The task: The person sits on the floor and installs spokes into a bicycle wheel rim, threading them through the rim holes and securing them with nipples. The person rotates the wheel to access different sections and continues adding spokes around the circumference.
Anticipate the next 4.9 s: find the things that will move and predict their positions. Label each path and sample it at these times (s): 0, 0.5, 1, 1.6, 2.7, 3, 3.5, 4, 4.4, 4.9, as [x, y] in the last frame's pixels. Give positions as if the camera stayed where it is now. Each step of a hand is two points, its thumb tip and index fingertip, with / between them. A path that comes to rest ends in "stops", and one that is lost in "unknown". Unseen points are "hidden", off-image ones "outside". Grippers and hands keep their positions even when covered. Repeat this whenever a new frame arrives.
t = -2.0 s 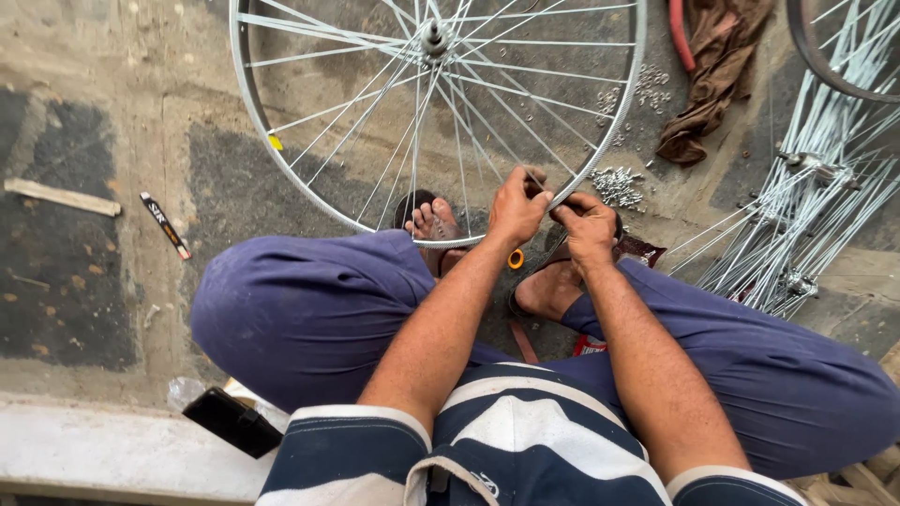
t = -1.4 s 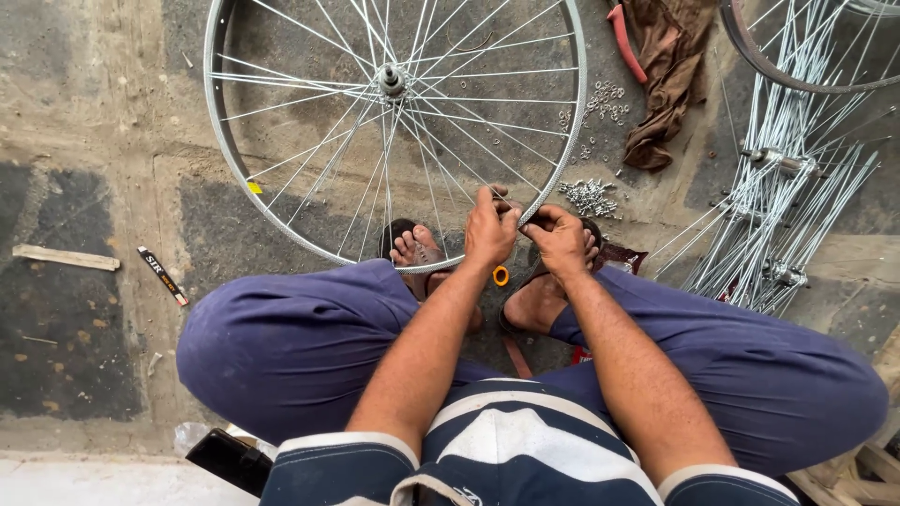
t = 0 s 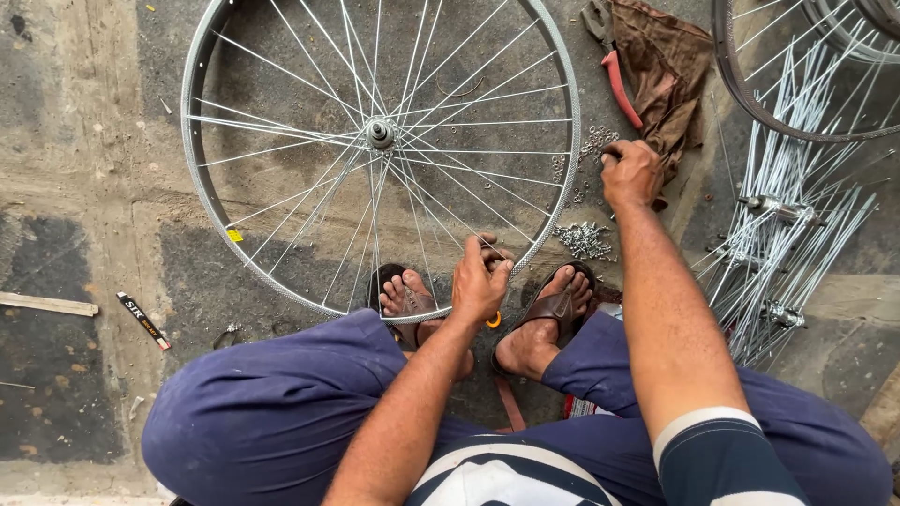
silver spoked bicycle wheel: [380, 135] [378, 138] [383, 129] [382, 129] [389, 131] [389, 132] [399, 125] [393, 106] stops
small metal spoke nipple: hidden hidden hidden [592, 208] [582, 248] [582, 250] hidden hidden hidden hidden
left hand: [510, 263]/[492, 241] [509, 261]/[487, 243] [513, 259]/[494, 235] [510, 260]/[491, 238] [511, 258]/[492, 239] [513, 258]/[493, 236] [501, 257]/[489, 224] [479, 242]/[462, 234] [493, 242]/[484, 239] [495, 240]/[487, 238]
right hand: [605, 159]/[607, 151] [622, 151]/[624, 146] [620, 223]/[624, 210] [605, 201]/[604, 198] [593, 253]/[593, 237] [594, 253]/[593, 239] [556, 233]/[556, 224] [571, 190]/[572, 178] [540, 252]/[543, 243] [509, 262]/[522, 256]

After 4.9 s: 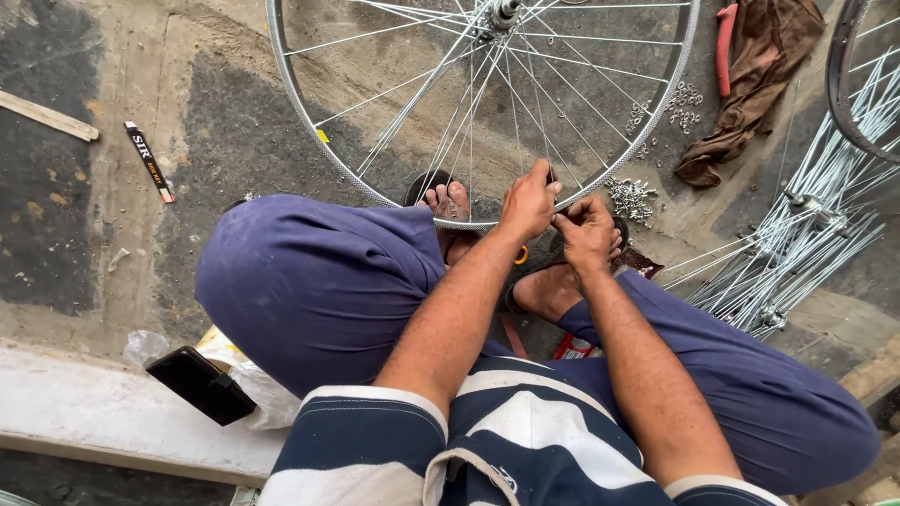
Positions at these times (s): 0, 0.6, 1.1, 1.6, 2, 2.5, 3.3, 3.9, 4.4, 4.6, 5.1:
silver spoked bicycle wheel: [499, 17] [482, 15] [483, 12] [464, 8] outside outside outside outside outside outside [470, 2]
left hand: [558, 183]/[548, 180] [556, 180]/[547, 176] [560, 179]/[550, 175] [555, 181]/[543, 157] [555, 179]/[545, 151] [561, 176]/[552, 146] [557, 171]/[541, 137] [558, 174]/[545, 142] [562, 171]/[544, 143] [557, 171]/[537, 149] [489, 125]/[488, 118]
right hand: [555, 214]/[572, 210] [563, 210]/[580, 208] [564, 206]/[577, 201] [558, 202]/[562, 190] [554, 194]/[559, 180] [552, 190]/[558, 175] [549, 188]/[558, 174] [551, 188]/[560, 176] [553, 188]/[562, 176] [554, 191]/[562, 180] [555, 173]/[579, 157]

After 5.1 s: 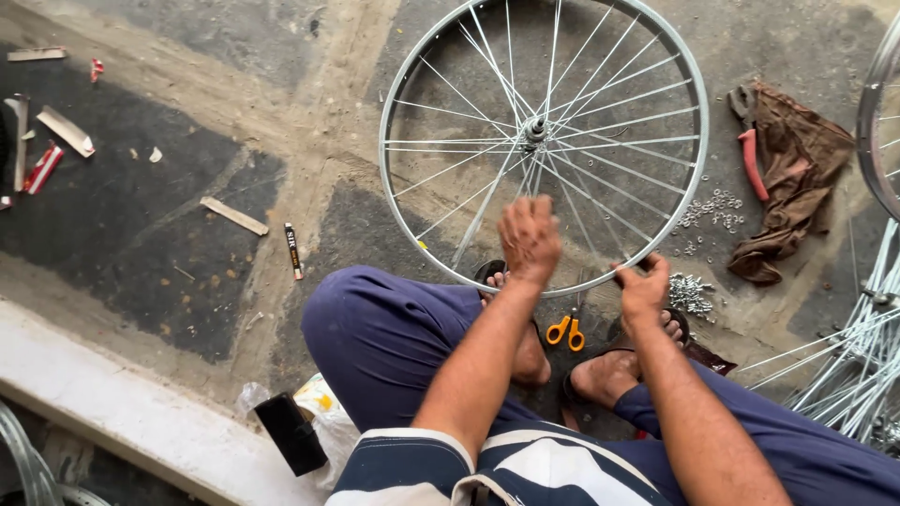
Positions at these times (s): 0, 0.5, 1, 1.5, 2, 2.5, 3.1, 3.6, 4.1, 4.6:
left hand: [548, 218]/[547, 213] [524, 207]/[526, 206] [517, 178]/[520, 189] [535, 207]/[530, 195] [568, 267]/[557, 242] [598, 262]/[588, 260] [600, 262]/[593, 259] [601, 262]/[596, 259] [594, 264]/[596, 257] [611, 263]/[617, 255]
right hand: [616, 264]/[639, 252] [622, 261]/[648, 247] [612, 271]/[657, 247] [604, 262]/[649, 233] [611, 264]/[658, 239] [656, 253]/[661, 244] [680, 234]/[684, 235] [681, 238]/[687, 239] [686, 237]/[691, 237] [625, 261]/[632, 260]

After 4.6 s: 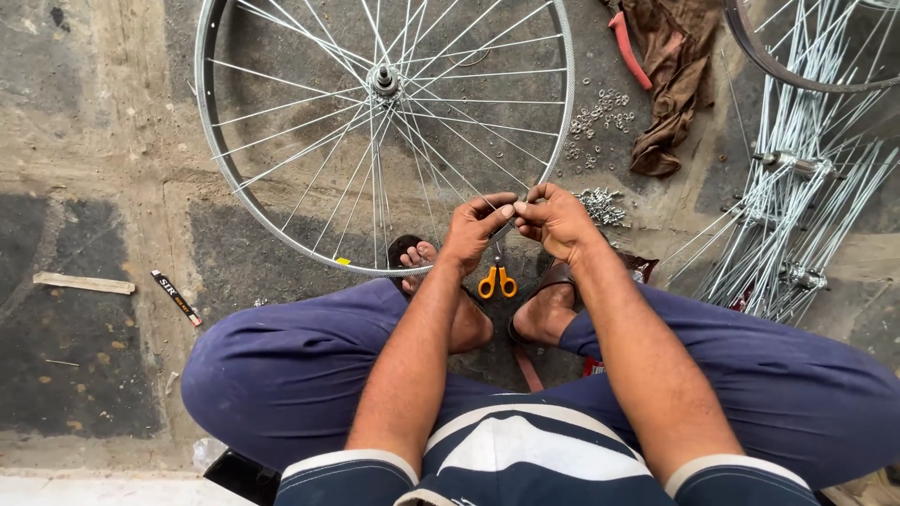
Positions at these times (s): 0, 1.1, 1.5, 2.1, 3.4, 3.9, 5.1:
small metal spoke nipple: hidden [600, 194] [574, 194] [513, 199] hidden hidden hidden
right hand: [521, 201]/[529, 196] [605, 192]/[608, 185] [588, 184]/[597, 185] [519, 199]/[521, 196] [527, 214]/[541, 200] [525, 211]/[536, 201] [509, 221]/[514, 208]

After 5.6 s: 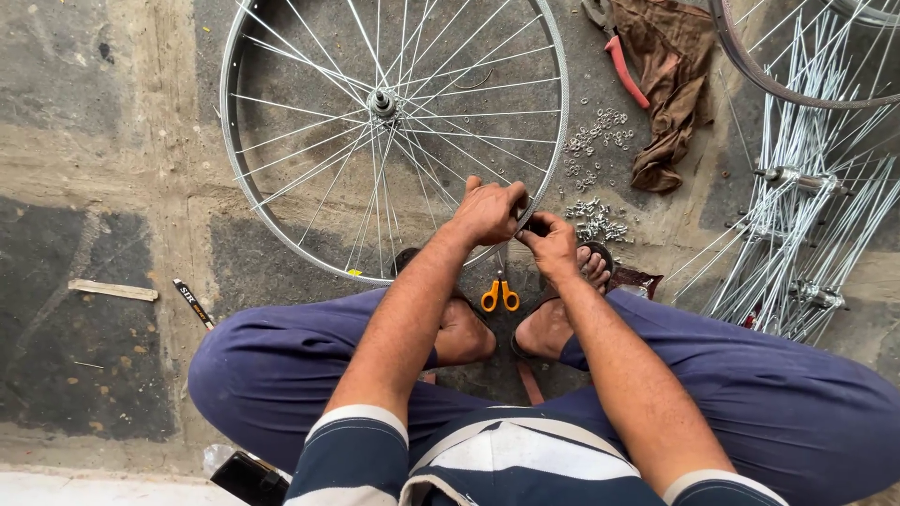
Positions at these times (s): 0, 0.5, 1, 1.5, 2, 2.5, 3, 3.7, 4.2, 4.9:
left hand: [512, 215]/[517, 205] [511, 215]/[517, 209] [511, 213]/[519, 205] [516, 207]/[521, 201] [510, 203]/[524, 203] [510, 208]/[514, 200] [520, 204]/[520, 195] [521, 200]/[525, 194] [523, 200]/[526, 195] [495, 205]/[461, 196]
right hand: [517, 233]/[521, 219] [514, 233]/[520, 220] [517, 228]/[524, 217] [532, 223]/[535, 208] [580, 177]/[586, 172] [580, 173]/[582, 170] [547, 200]/[549, 195] [541, 205]/[538, 197] stops

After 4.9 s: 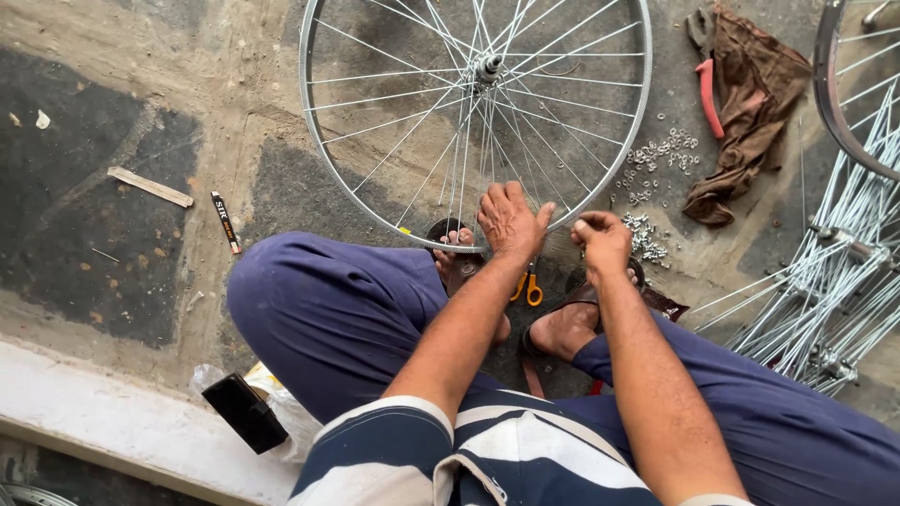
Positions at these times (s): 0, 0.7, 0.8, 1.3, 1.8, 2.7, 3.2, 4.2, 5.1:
silver spoked bicycle wheel: [485, 72] [477, 56] [472, 57] [460, 60] [461, 61] [456, 51] [454, 55] [452, 54] [458, 49]
left hand: [548, 204]/[517, 187] [536, 203]/[526, 196] [545, 200]/[535, 194] [554, 199]/[541, 196] [554, 203]/[545, 197] [556, 203]/[541, 177] [556, 201]/[540, 176] [566, 202]/[562, 202] [557, 195]/[557, 198]
right hand: [578, 218]/[582, 210] [555, 241]/[558, 231] [555, 241]/[560, 231] [560, 227]/[574, 223] [566, 226]/[580, 221] [563, 214]/[566, 202] [561, 214]/[565, 201] [562, 215]/[572, 199] [572, 211]/[576, 196]

